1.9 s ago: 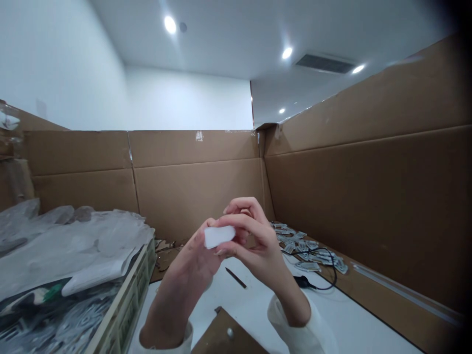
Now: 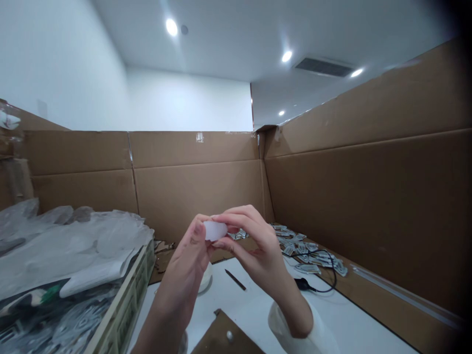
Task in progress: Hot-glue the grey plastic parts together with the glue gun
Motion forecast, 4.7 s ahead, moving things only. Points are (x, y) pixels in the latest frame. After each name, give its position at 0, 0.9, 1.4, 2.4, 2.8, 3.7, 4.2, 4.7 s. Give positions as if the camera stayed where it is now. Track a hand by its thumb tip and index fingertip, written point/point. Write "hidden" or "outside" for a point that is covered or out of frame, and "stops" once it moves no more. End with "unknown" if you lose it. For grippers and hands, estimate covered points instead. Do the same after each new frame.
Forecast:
stack of translucent white oval pieces: (215, 230) (214, 229) (218, 223) (221, 224) (223, 222) (194, 225) (170, 226) (173, 223)
left hand: (202, 218)/(221, 232) (205, 219)/(218, 232) (201, 216)/(213, 235) (205, 220)/(215, 222) (205, 217)/(219, 224) (179, 219)/(195, 222) (158, 217)/(186, 219) (164, 215)/(184, 219)
right hand: (218, 238)/(213, 223) (218, 236)/(209, 221) (236, 217)/(233, 231) (237, 213)/(246, 238) (242, 211)/(247, 233) (235, 211)/(246, 232) (234, 210)/(244, 231) (237, 209)/(249, 232)

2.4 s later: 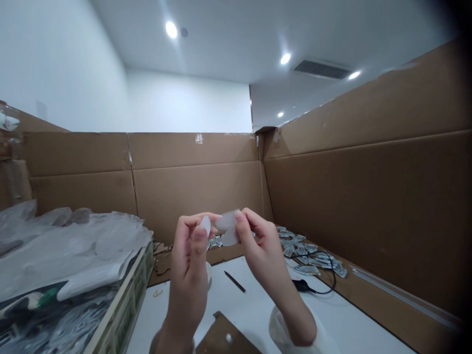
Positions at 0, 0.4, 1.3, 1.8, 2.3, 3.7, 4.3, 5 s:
stack of translucent white oval pieces: (220, 225) (222, 223) (193, 226) (169, 227) (172, 225) (214, 229) (221, 225) (218, 231)
left hand: (204, 221)/(214, 223) (203, 218)/(218, 225) (178, 221)/(194, 224) (157, 218)/(185, 220) (163, 216)/(183, 221) (210, 221)/(203, 222) (213, 220)/(214, 218) (214, 223)/(207, 253)
right hand: (236, 214)/(245, 239) (241, 213)/(246, 235) (234, 212)/(245, 233) (233, 211)/(243, 232) (236, 210)/(248, 233) (224, 230)/(221, 243) (232, 214)/(236, 235) (222, 218)/(236, 239)

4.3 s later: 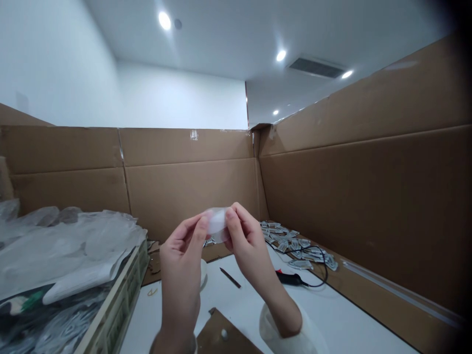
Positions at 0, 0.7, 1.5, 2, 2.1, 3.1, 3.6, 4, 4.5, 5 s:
stack of translucent white oval pieces: (216, 222) (213, 229) (212, 234) (228, 210) (225, 211) (218, 220) (206, 224) (214, 232) (231, 214) (204, 246)
left hand: (207, 217)/(209, 215) (208, 221)/(201, 251) (205, 218)/(209, 239) (167, 219)/(180, 197) (183, 220)/(191, 201) (157, 217)/(184, 195) (178, 221)/(198, 203) (196, 221)/(182, 203) (244, 266)/(137, 194) (239, 270)/(199, 214)
right hand: (227, 211)/(231, 233) (217, 215)/(231, 237) (215, 216)/(224, 238) (234, 203)/(239, 223) (233, 203)/(238, 225) (220, 211)/(231, 231) (215, 214)/(225, 236) (219, 214)/(217, 243) (241, 198)/(240, 227) (213, 218)/(203, 246)

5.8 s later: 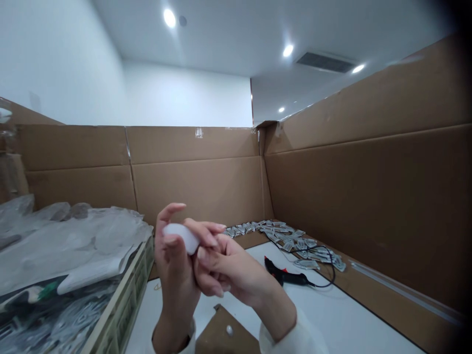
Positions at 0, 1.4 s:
stack of translucent white oval pieces: (181, 237) (217, 232)
left hand: (172, 234)/(183, 211) (224, 227)/(236, 240)
right hand: (199, 249)/(207, 261) (221, 241)/(213, 217)

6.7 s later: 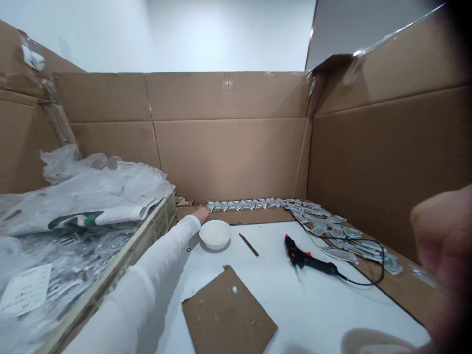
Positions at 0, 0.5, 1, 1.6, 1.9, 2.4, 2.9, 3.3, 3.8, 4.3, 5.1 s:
stack of translucent white squarish pieces: hidden hidden (218, 180) (240, 174) (233, 178) (249, 178) (245, 182) (218, 201) (234, 184) (227, 176) (224, 174)

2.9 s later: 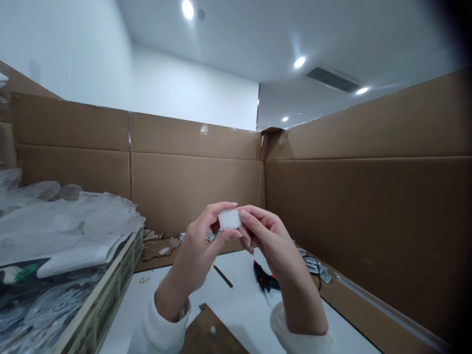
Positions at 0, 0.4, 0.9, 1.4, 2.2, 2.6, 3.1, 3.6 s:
stack of translucent white squarish pieces: (229, 219) (212, 236) (221, 221) (217, 215) (211, 211) (216, 214) (221, 215) (220, 219)
left hand: (236, 226)/(233, 209) (188, 203)/(217, 204) (215, 207)/(211, 234) (208, 201)/(206, 230) (207, 203)/(203, 227) (209, 203)/(202, 230) (214, 205)/(212, 227) (217, 209)/(213, 227)
right hand: (240, 210)/(231, 222) (220, 222)/(216, 240) (228, 212)/(220, 223) (231, 206)/(226, 224) (226, 204)/(216, 224) (229, 203)/(216, 226) (235, 201)/(217, 223) (225, 205)/(228, 227)

